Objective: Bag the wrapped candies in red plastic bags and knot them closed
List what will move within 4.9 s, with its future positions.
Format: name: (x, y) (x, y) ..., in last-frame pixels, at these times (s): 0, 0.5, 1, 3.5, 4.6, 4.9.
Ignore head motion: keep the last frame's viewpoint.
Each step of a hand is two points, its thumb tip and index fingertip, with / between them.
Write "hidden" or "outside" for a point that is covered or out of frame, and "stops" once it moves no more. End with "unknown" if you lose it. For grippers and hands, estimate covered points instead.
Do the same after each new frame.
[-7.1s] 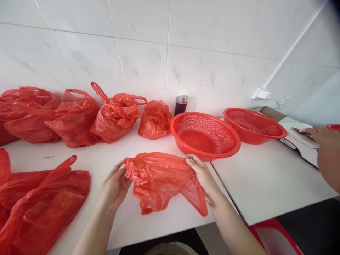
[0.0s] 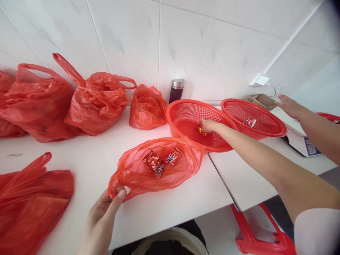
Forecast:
red plastic bag: (157, 167) (157, 168) (129, 175) (118, 163) (131, 167) (134, 168)
orange wrapped candies: (202, 130) (194, 113) (158, 162) hidden hidden hidden
left hand: (123, 188)/(124, 190) (125, 171)/(129, 156) (81, 171)/(69, 190) (103, 105)/(119, 118) (124, 135)/(137, 131) (102, 149)/(102, 159)
right hand: (200, 126)/(200, 123) (188, 118)/(184, 109) (176, 170)/(172, 161) (160, 150)/(153, 141) (135, 132)/(136, 141) (161, 144)/(160, 153)

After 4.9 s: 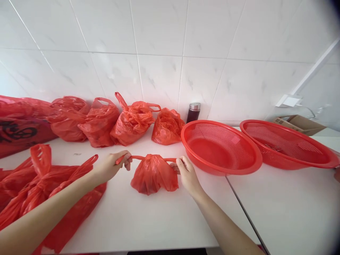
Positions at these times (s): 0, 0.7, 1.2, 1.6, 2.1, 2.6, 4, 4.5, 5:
red plastic bag: (154, 174) (160, 172) (159, 173) (149, 174) (149, 169) (150, 168) (157, 171) (137, 183) (103, 220)
left hand: (134, 155)/(132, 163) (156, 154)/(153, 154) (154, 158)/(151, 156) (144, 149)/(141, 149) (135, 136)/(134, 144) (136, 137)/(139, 145) (150, 163)/(155, 160) (135, 181)/(134, 172) (98, 204)/(98, 199)
right hand: (177, 157)/(176, 165) (170, 162)/(175, 159) (170, 165)/(174, 162) (165, 172)/(171, 180) (168, 159)/(173, 160) (166, 159)/(172, 155) unknown

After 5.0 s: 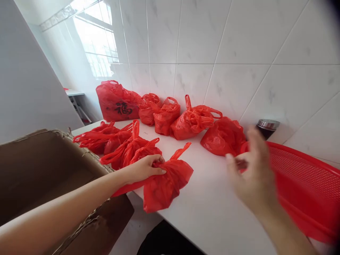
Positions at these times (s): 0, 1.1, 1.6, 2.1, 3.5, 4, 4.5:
red plastic bag: (166, 183) (58, 142) (54, 177) (69, 167) hidden hidden hidden
knotted red plastic bag: (147, 155) (147, 155) (147, 155) (147, 155) (65, 181) (67, 174) (70, 166)
left hand: (166, 170)/(164, 167) (39, 131)/(49, 134) (62, 168)/(58, 173) (55, 142)/(48, 140) (65, 170)/(66, 172) unknown
right hand: (231, 156)/(246, 132) (118, 204)/(106, 190) unknown

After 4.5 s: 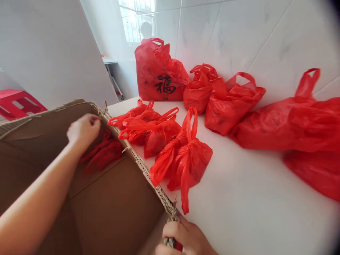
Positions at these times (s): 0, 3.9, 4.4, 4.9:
knotted red plastic bag: (173, 156) hidden (117, 173) (117, 173)
knotted red plastic bag: (161, 137) (161, 137) (161, 137) (166, 126)
right hand: (166, 249)/(161, 253) outside/(157, 252) outside/(156, 254) outside

